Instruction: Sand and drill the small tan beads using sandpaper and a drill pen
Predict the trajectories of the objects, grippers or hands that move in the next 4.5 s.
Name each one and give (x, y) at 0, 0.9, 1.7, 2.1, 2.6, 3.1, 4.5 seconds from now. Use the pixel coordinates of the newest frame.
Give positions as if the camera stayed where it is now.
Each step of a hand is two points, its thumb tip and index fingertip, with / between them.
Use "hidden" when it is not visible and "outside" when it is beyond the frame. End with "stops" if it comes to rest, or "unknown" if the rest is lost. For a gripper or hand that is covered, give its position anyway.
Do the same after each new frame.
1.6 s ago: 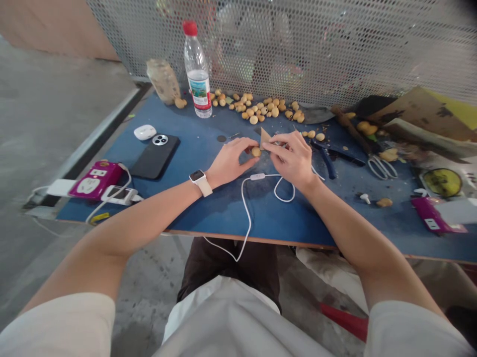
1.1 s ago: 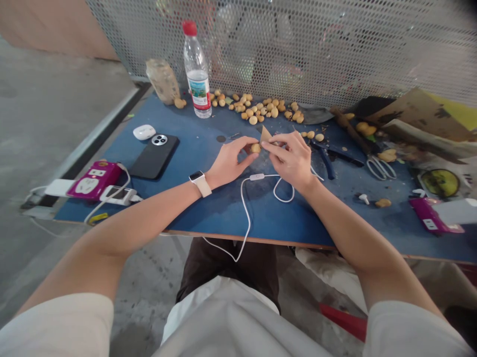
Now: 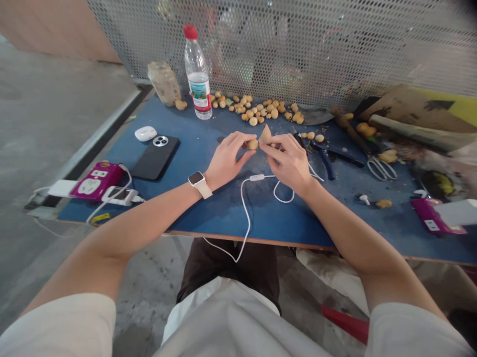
black sandpaper sheet with tan backing: (267, 136) (268, 135) (269, 142) (270, 149) (272, 151) (302, 141) (274, 151)
left hand: (250, 150)/(256, 141) (256, 146)/(256, 141) (250, 149)/(255, 146) (250, 148)/(262, 145) (254, 148)/(257, 138) (257, 142)/(259, 142) (262, 147)/(256, 145)

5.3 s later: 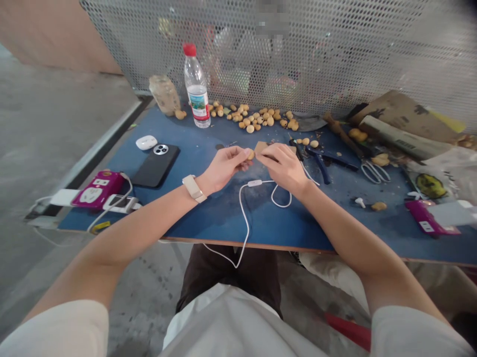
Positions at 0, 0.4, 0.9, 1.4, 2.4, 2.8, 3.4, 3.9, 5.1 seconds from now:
small tan bead: (250, 155) (252, 155) (252, 155) (252, 155) (248, 144) (255, 153) (248, 150) (254, 158) hidden
black sandpaper sheet with tan backing: (263, 149) (268, 158) (268, 158) (268, 160) (263, 153) (270, 151) (264, 152) (272, 131) (249, 174)
left hand: (254, 148)/(248, 160) (257, 160)/(253, 152) (251, 158)/(253, 152) (251, 159)/(255, 154) (248, 145)/(251, 139) (258, 156)/(255, 152) (252, 155)/(248, 147) (258, 163)/(252, 159) (248, 154)/(246, 160)
right hand: (263, 157)/(250, 160) (264, 156)/(251, 156) (264, 157)/(252, 156) (263, 156)/(251, 156) (272, 150)/(263, 145) (272, 147)/(268, 143) (272, 143)/(270, 142) (275, 140)/(277, 147) (251, 164)/(254, 157)

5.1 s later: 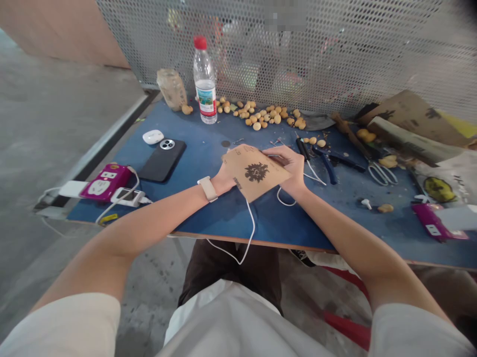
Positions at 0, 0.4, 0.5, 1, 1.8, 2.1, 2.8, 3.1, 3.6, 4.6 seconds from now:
black sandpaper sheet with tan backing: (256, 172) (259, 158) (266, 155) (293, 132) (270, 152) (277, 141) (286, 134) (295, 126) (288, 127) (293, 122)
left hand: (255, 152)/(253, 157) (262, 153)/(258, 155) (263, 152)/(259, 154) (263, 151)/(260, 153) (265, 154)/(259, 160) (267, 155)/(257, 158) (268, 152)/(260, 158) (263, 146)/(259, 159) (266, 153)/(255, 155) (268, 148)/(260, 160)
right hand: (258, 162)/(260, 155) (264, 161)/(261, 155) (266, 159)/(263, 154) (269, 148)/(269, 151) (266, 155)/(262, 157) (265, 153)/(264, 153) (269, 150)/(265, 152) (270, 150)/(266, 145) (268, 151)/(266, 148) (271, 149)/(267, 154)

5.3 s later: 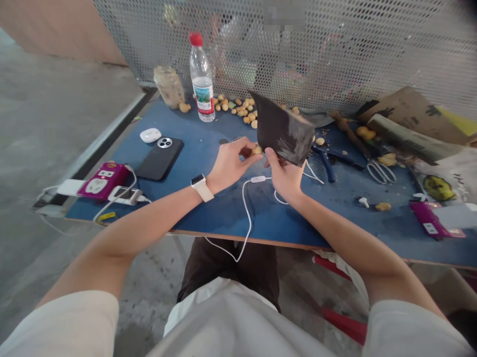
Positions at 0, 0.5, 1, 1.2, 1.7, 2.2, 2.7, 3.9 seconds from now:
black sandpaper sheet with tan backing: (286, 128) (283, 133) (286, 130) (283, 137) (286, 136) (282, 128) (280, 132) (296, 119)
left hand: (264, 155)/(254, 154) (269, 151)/(256, 156) (266, 143)/(257, 157) (266, 153)/(254, 154) (266, 147)/(256, 158) (266, 146)/(256, 158) (262, 154)/(254, 157) (254, 158)/(259, 153)

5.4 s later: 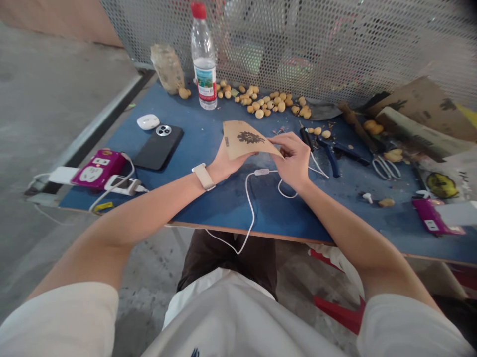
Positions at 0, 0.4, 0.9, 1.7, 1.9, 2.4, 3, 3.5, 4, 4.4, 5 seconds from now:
black sandpaper sheet with tan backing: (249, 139) (245, 125) (245, 124) (253, 113) (252, 117) (252, 117) (251, 113) (254, 122) (255, 117) (256, 122) (256, 123)
left hand: (259, 149)/(255, 141) (265, 135)/(258, 144) (266, 135)/(257, 144) (262, 140)/(252, 148) (268, 134)/(255, 148) (263, 145)/(255, 147) (269, 137)/(254, 150) (267, 144)/(255, 150) (262, 148)/(256, 148) (271, 138)/(256, 150) (264, 142)/(255, 151)
right hand: (260, 145)/(262, 147) (258, 147)/(257, 144) (259, 146)/(255, 144) (266, 144)/(262, 155) (269, 142)/(266, 158) (270, 142)/(267, 158) (268, 144)/(263, 156) (269, 142)/(267, 159) stops

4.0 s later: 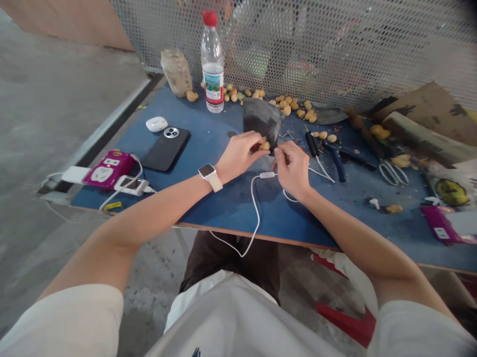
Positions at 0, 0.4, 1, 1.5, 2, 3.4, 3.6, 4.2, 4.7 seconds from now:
black sandpaper sheet with tan backing: (262, 120) (263, 125) (263, 126) (260, 123) (264, 128) (264, 141) stops
left hand: (268, 151)/(262, 151) (278, 141)/(262, 153) (270, 145)/(261, 154) (276, 142)/(263, 154) (268, 151)/(260, 155) (261, 161)/(262, 155) stops
right hand: (276, 145)/(271, 159) (274, 147)/(272, 163) (274, 146)/(272, 162) (275, 146)/(274, 162) (271, 145)/(273, 162) (323, 129)/(323, 129) (324, 130)/(324, 130) (324, 130)/(327, 129) (325, 131)/(325, 125)

